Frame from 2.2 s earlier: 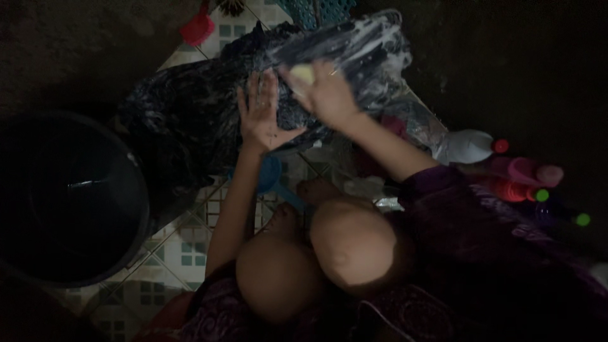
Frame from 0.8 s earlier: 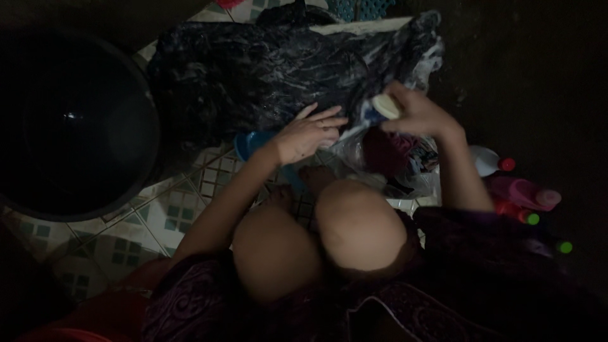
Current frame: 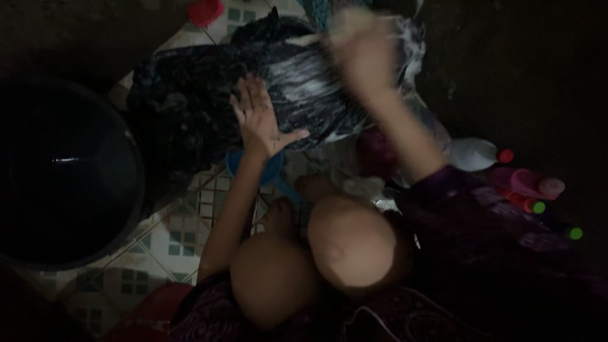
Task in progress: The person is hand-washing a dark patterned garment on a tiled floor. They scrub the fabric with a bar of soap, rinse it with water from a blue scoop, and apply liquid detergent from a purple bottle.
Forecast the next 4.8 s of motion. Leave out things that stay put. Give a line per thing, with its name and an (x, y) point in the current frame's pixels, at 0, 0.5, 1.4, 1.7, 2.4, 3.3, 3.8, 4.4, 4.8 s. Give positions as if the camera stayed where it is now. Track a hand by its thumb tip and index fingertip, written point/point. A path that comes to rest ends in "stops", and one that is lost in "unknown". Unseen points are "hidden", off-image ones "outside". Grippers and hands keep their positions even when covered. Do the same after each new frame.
dark soapy garment: (280, 87) (280, 91) (283, 94) (279, 96) (286, 98) (286, 99) (283, 92) (279, 104) (289, 99)
cream scrub brush with blue bristles: (351, 26) (316, 60) (353, 23) (375, 88) (273, 102) (325, 67) (337, 75) (342, 94) (289, 81)
left hand: (307, 136)/(256, 80) (309, 135)/(259, 80) (250, 47)/(240, 38) (253, 20)/(243, 14) (255, 98)/(241, 72) (261, 101)/(250, 75) (257, 97)/(244, 70) (275, 108)/(268, 81) (292, 131)/(284, 125)
right hand: (338, 48)/(356, 38) (315, 77)/(328, 67) (343, 27)/outside (377, 87)/(384, 66) (275, 113)/(286, 97) (326, 83)/(329, 66) (337, 88)/(346, 73) (335, 107)/(336, 93) (290, 99)/(279, 76)

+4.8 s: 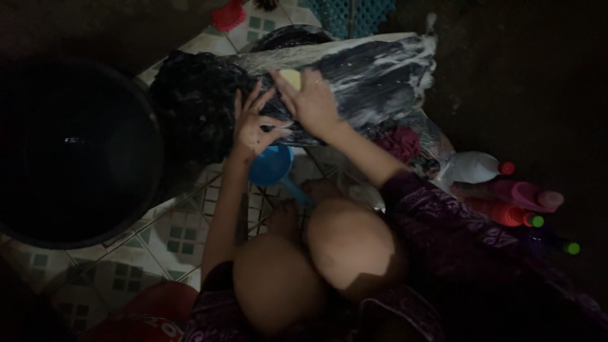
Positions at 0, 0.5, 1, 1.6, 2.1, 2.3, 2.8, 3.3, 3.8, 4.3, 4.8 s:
dark soapy garment: (290, 100) (293, 97) (292, 92) (294, 102) (299, 114) (296, 108) (298, 104) (304, 83) (299, 82) (302, 75) (283, 80)
cream scrub brush with blue bristles: (291, 82) (292, 75) (400, 74) (367, 155) (399, 157) (348, 173) (360, 159) (434, 55) (426, 46) (414, 31) (409, 40)
left hand: (291, 131)/(284, 125) (292, 128)/(283, 124) (286, 107)/(272, 110) (278, 77)/(269, 62) (249, 121)/(260, 113) (251, 80)/(258, 86) (269, 82)/(270, 80) unknown
right hand: (291, 100)/(281, 77) (295, 97)/(286, 80) (383, 85)/(407, 69) (358, 140)/(354, 134) (376, 147)/(381, 132) (339, 159)/(340, 142) (353, 155)/(350, 139) (407, 48)/(431, 17) (397, 54)/(413, 43) (379, 46)/(394, 35) (399, 53)/(414, 25)

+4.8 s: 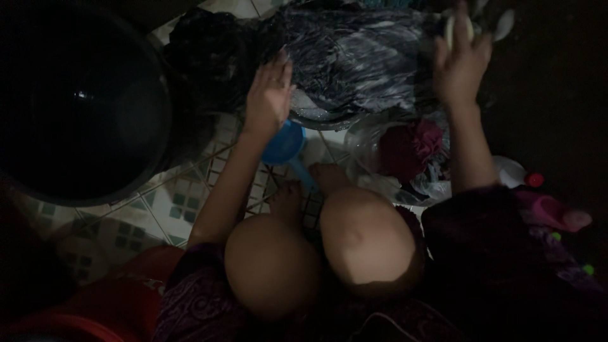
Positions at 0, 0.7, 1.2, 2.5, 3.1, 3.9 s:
dark soapy garment: (304, 59) (324, 69) (319, 85) stops
cream scrub brush with blue bristles: (457, 33) (368, 78) (406, 116) (412, 148) (412, 148) hidden
purple detergent bottle: (541, 254) (541, 254) (541, 254) (523, 249) (462, 167) (373, 75)
green bottle cap: (588, 270) (588, 270) (588, 270) hidden hidden outside
left hand: (293, 86)/(286, 59) (288, 94)/(286, 82) (360, 123)/(363, 106) (536, 247)/(536, 233) (508, 146)/(498, 132) outside
right hand: (436, 45)/(460, 16) (374, 55)/(367, 50) (426, 157)/(445, 142) (516, 237)/(530, 237) (472, 145)/(482, 145) (364, 33)/outside

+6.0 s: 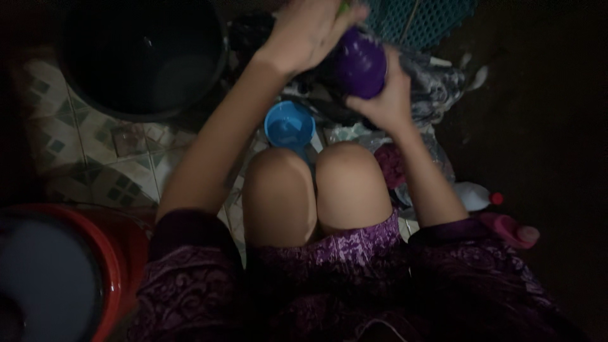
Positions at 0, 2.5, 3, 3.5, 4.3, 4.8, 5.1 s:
purple detergent bottle: (360, 63) (342, 25) (399, 46) (451, 65) (469, 103) (423, 96) (411, 88)
green bottle cap: hidden hidden hidden hidden (275, 78) (437, 34) (407, 33)
right hand: (346, 97)/(373, 44) (352, 45)/(353, 12) unknown

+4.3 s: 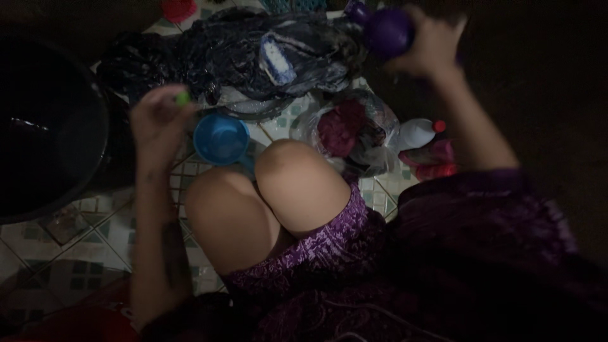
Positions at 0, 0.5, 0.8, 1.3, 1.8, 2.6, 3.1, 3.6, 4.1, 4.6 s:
dark soapy garment: (233, 59) (233, 59) (233, 59) (233, 59) (233, 59) (233, 59) (233, 59) (233, 59) (311, 61) (277, 58)
cream scrub brush with blue bristles: (276, 59) (276, 59) (276, 59) (276, 59) (276, 59) (276, 59) (276, 59) (323, 64) (348, 64) (288, 32)
purple detergent bottle: (394, 34) (339, 54) (324, 52) (311, 66) (307, 70) (425, 182) (423, 189) (423, 181) stops
green bottle cap: (181, 98) outside (285, 1) (272, 15) (377, 108) (448, 170) (438, 187) (444, 189) stops
left hand: (194, 108)/(185, 91) outside (295, 4)/(281, 11) (280, 16)/(277, 9) (299, 3)/outside (363, 79)/(356, 72) (395, 199)/(418, 198) (325, 70)/(333, 60) (276, 61)/(277, 51) (265, 78)/(266, 69)
right hand: (387, 72)/(404, 12) (322, 87)/(343, 23) (316, 84)/(339, 19) (304, 97)/(329, 31) (297, 95)/(327, 33) (396, 184)/(433, 177) (392, 185)/(425, 182) (368, 221)/(373, 214) (328, 82)/(356, 55) (292, 64)/(298, 28)

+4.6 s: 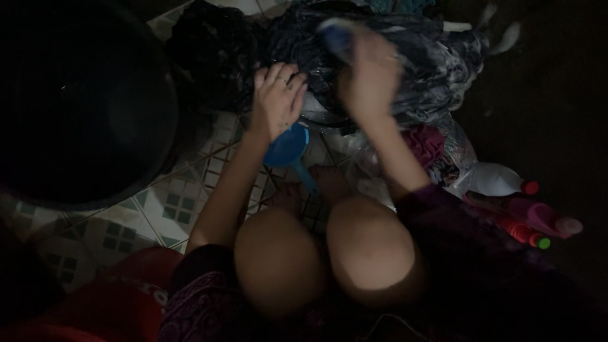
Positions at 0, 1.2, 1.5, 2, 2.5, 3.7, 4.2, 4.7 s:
dark soapy garment: (318, 62) (299, 52) (306, 52) (306, 43) (305, 56) (318, 61) (338, 55) (308, 59)
cream scrub brush with blue bristles: (339, 38) (396, 26) (278, 61) (315, 56) (306, 15) (458, 38) (445, 32) hidden
left hand: (302, 87)/(304, 77) (263, 85)/(265, 73) (266, 78)/(264, 75) (273, 71)/(268, 67) (271, 79)/(267, 73) outside (331, 56)/(342, 52) (327, 90)/(331, 83)
right hand: (336, 75)/(354, 35) (385, 32)/(389, 16) (302, 69)/(310, 53) (326, 59)/(339, 43) (304, 33)/(309, 25) (450, 35)/(464, 29) (433, 32)/(472, 11) unknown

